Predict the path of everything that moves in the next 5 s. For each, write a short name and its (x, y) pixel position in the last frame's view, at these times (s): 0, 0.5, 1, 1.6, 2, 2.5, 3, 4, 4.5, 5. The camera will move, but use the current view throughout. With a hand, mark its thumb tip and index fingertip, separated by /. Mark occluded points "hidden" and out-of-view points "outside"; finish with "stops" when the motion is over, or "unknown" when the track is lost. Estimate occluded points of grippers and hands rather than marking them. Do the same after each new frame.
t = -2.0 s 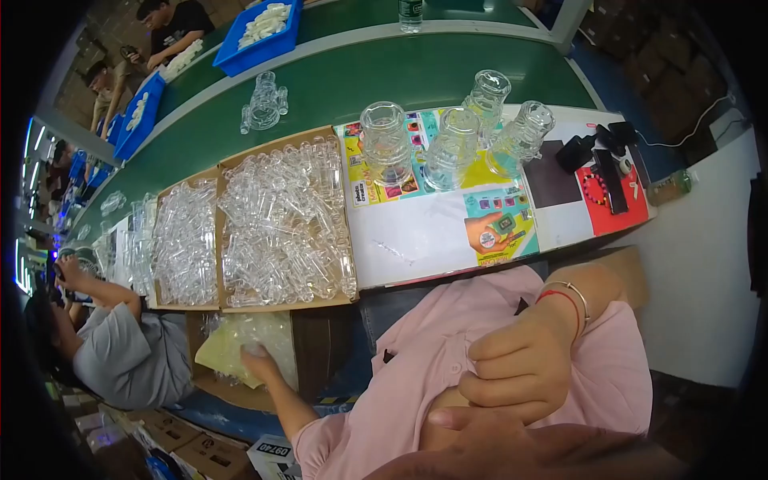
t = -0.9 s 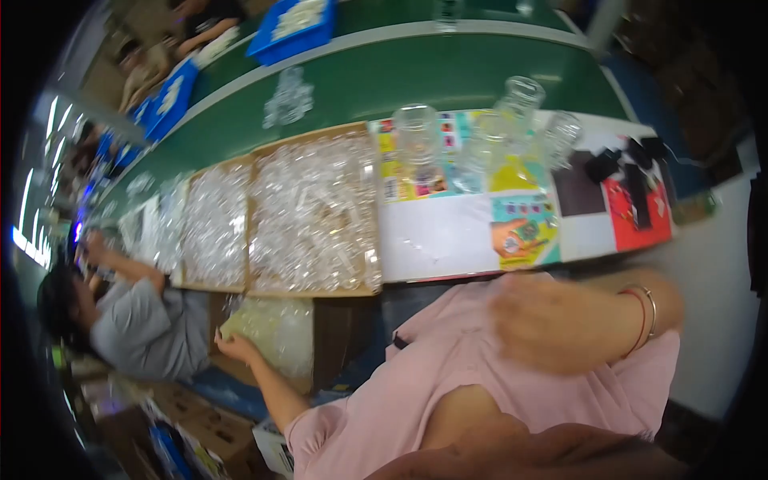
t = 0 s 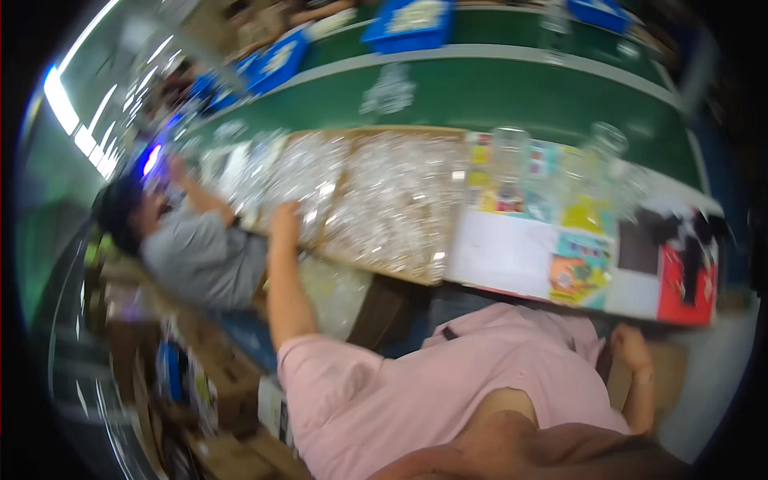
black glue bottle: (664, 230) (664, 230) (668, 248) (672, 240) (632, 287) (624, 299) (626, 296) (613, 339) (606, 351) (597, 356)
small clear tube piece: hidden (420, 228) (551, 246) (578, 259) (568, 259) (571, 262) (571, 267) (556, 290) (547, 294) (553, 291)
left hand: (295, 216)/(297, 206) (396, 214)/(398, 198) (531, 257)/(529, 241) (556, 282)/(557, 252) (543, 290)/(541, 261) (545, 292)/(545, 267) (543, 295)/(545, 273) (541, 307)/(546, 269) (541, 314)/(539, 278) (539, 303)/(534, 270)
right hand: (617, 337)/(615, 340) (655, 233)/(681, 221) (662, 262)/(674, 241) (706, 240)/(693, 206) (652, 302)/(647, 252) (637, 312)/(642, 265) (642, 306)/(640, 267) (602, 371)/(629, 329) (601, 386)/(631, 344) (589, 392)/(617, 354)

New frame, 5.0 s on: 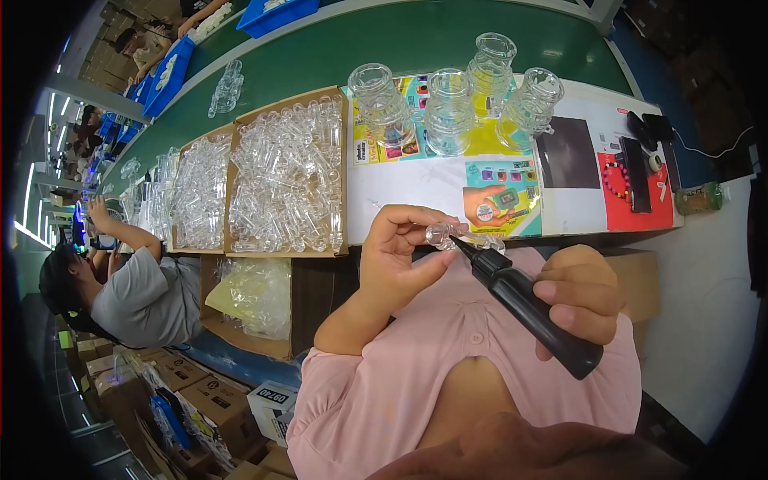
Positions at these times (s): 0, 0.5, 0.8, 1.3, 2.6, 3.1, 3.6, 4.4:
black glue bottle: (535, 312) (564, 213) (551, 158) (559, 168) (571, 188) (549, 254) (553, 255) (547, 280)
small clear tube piece: (463, 239) (447, 221) (407, 162) (390, 169) stops
left hand: (451, 255)/(432, 218) (447, 236)/(436, 208) (414, 174)/(403, 150) (297, 189)/(299, 169) (440, 235)/(422, 211) (440, 239)/(405, 207) (443, 242)/(411, 217) (435, 239)/(428, 221)
right hand: (532, 359)/(556, 314) (602, 221)/(579, 170) (575, 144)/(561, 143) (579, 153)/(567, 152) (613, 176)/(584, 146) (560, 291)/(573, 220) (569, 288)/(575, 216) (541, 317)/(565, 261)

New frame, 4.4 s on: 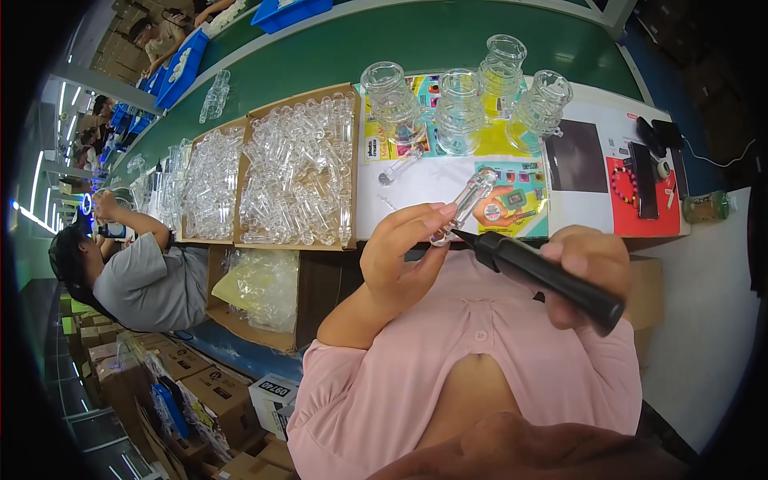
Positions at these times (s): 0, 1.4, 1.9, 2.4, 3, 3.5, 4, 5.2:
black glue bottle: (550, 277) (544, 304) (531, 316) (586, 227) (611, 138) (599, 144) stops
large clear jar-shaped body: (460, 112) (460, 112) (460, 112) (460, 112) (460, 112) (460, 112) (460, 112) (493, 189)
small clear tube piece: (464, 205) (483, 244) (471, 228) (471, 213) (492, 204) (504, 194) (510, 198) (522, 221)
left hand: (442, 235)/(436, 216) (455, 262)/(438, 228) (451, 254)/(435, 230) (457, 237)/(451, 226) (486, 184)/(490, 171) (497, 169)/(506, 168) (502, 180)/(497, 177) (493, 256)/(446, 180)
right hand: (542, 314)/(567, 259) (540, 349)/(571, 307) (526, 356)/(553, 325) (613, 244)/(630, 187) (612, 134)/(614, 125) (595, 139)/(618, 129) (522, 195)/(522, 165) (525, 226)/(535, 190)

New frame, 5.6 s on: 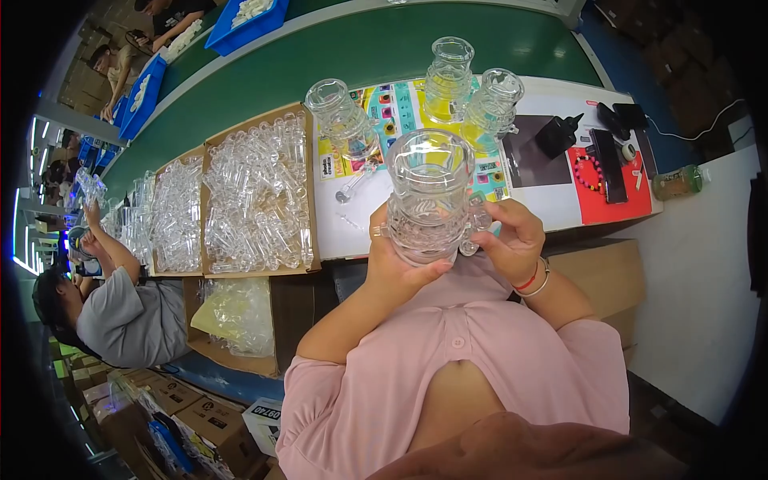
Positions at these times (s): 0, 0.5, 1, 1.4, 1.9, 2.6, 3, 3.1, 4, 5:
large clear jar-shaped body: (428, 199) (458, 314) (381, 241) (320, 226) (294, 239) (351, 230) (374, 228) (373, 228) (400, 229) (271, 50)
small clear tube piece: (355, 185) (355, 185) (355, 185) (355, 185) (357, 185) (425, 225) (435, 228) (436, 229) (462, 245) (293, 57)
small clear tube piece: (474, 224) hidden hidden hidden (334, 231) (332, 270) (345, 271) (344, 268) (381, 274) hidden
left hand: (449, 267)/(401, 198) (438, 330)/(438, 272) (409, 304)/(387, 244) (312, 279)/(288, 229) (292, 269)/(285, 225) (374, 278)/(334, 218) (394, 276)/(352, 218) (395, 278)/(356, 215) (409, 266)/(383, 214) (287, 53)/(265, 46)
right hand: (473, 243)/(487, 208) (500, 263)/(447, 240) (415, 222)/(392, 193) (366, 285)/(346, 225) (380, 185)/(369, 168) (428, 249)/(413, 216) (434, 254)/(424, 213) (438, 260)/(427, 211) (438, 165)/(401, 178) (469, 224)/(465, 211)

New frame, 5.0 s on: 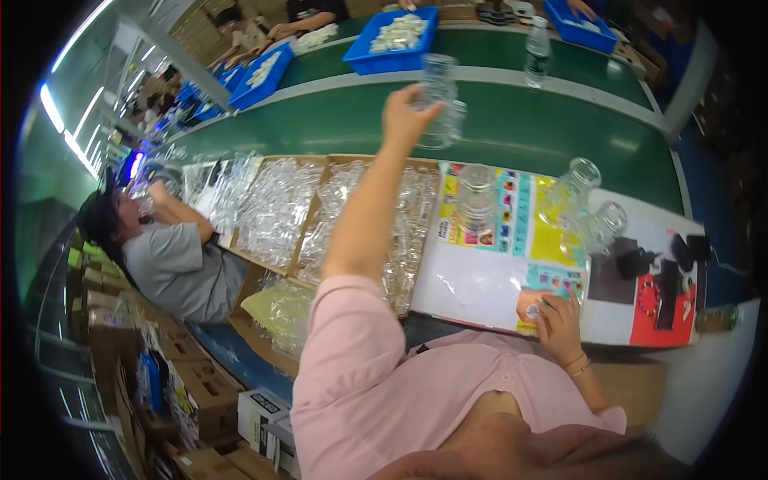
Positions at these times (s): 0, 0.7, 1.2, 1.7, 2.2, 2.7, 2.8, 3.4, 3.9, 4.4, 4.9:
black glue bottle: (636, 263) (636, 263) (636, 263) (636, 263) (638, 261) (617, 304) (624, 305) (638, 332) (601, 370) (601, 366) (599, 378)
large clear jar-shaped body: (437, 102) (441, 126) stops
small clear tube piece: hidden hidden hidden hidden (526, 283) (513, 281) (513, 285) (543, 310) (543, 314) (542, 316) (535, 315)
left hand: (445, 107)/(424, 90) (310, 152)/(298, 153) (298, 174)/(289, 173) (279, 168)/(274, 154) (518, 292)/(528, 274) (500, 294)/(500, 278) (502, 295)/(503, 279) (525, 338)/(520, 312) (523, 346)/(519, 322) stops
right hand: (544, 319)/(546, 307) (550, 315)/(548, 307) (550, 317)/(550, 308) (595, 312)/(614, 301) (631, 268)/(642, 261) (611, 326)/(629, 299) (617, 326)/(636, 297) (670, 336)/(666, 294) (608, 386)/(628, 337) (614, 382)/(625, 329) (600, 396)/(625, 344)

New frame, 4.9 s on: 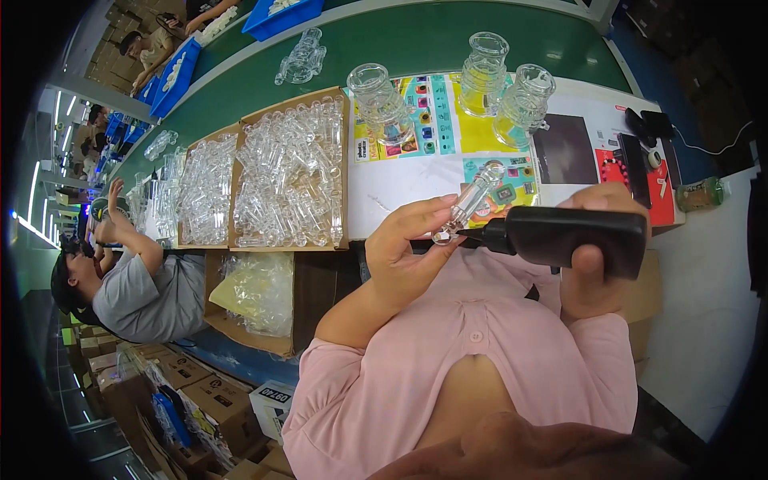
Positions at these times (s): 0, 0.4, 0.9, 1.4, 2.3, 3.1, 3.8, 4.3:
black glue bottle: (564, 239) (544, 284) (561, 287) (538, 307) (540, 304) (546, 144) (543, 160) (546, 167)
small clear tube piece: (470, 202) (464, 212) (460, 234) (471, 232) (455, 237) (432, 162) (409, 152) (409, 152)
left hand: (459, 240)/(445, 212) (457, 238)/(446, 205) (459, 261)/(450, 213) (458, 252)/(440, 214) (453, 257)/(446, 214) (444, 172)/(435, 146) (315, 162)/(297, 163) (299, 165)/(287, 160)
right hand: (577, 266)/(587, 194) (530, 315)/(575, 274) (555, 330)/(598, 282) (536, 351)/(571, 319) (538, 347)/(573, 315) (580, 143)/(562, 132) (562, 148)/(545, 150) (564, 151)/(552, 157)

